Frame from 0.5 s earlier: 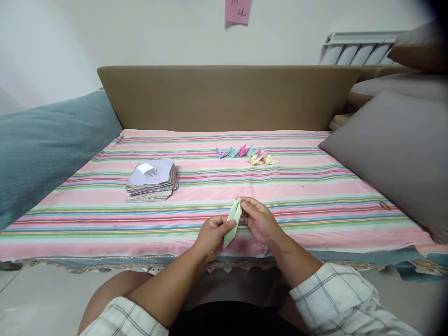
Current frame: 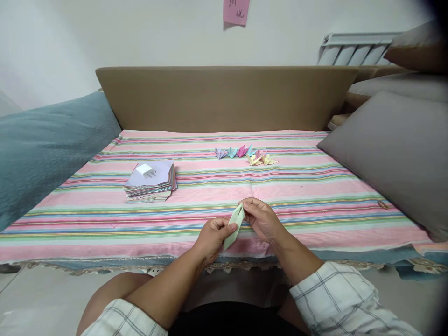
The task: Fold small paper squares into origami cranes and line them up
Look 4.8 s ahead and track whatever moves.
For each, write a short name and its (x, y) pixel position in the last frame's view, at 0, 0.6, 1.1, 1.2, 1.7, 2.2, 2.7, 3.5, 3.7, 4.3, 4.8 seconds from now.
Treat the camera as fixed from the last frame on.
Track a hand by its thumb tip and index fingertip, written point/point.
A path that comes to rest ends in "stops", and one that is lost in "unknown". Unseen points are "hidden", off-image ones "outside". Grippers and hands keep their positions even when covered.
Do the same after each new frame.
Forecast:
right hand: (244, 204)/(241, 205) (242, 206)/(242, 209) (236, 208)/(233, 209) (237, 207)/(234, 210) (233, 207)/(235, 214) (232, 209)/(230, 213) (232, 208)/(233, 211) (230, 212)/(230, 214) (232, 208)/(230, 213) (233, 207)/(232, 209) (228, 210)/(232, 217)

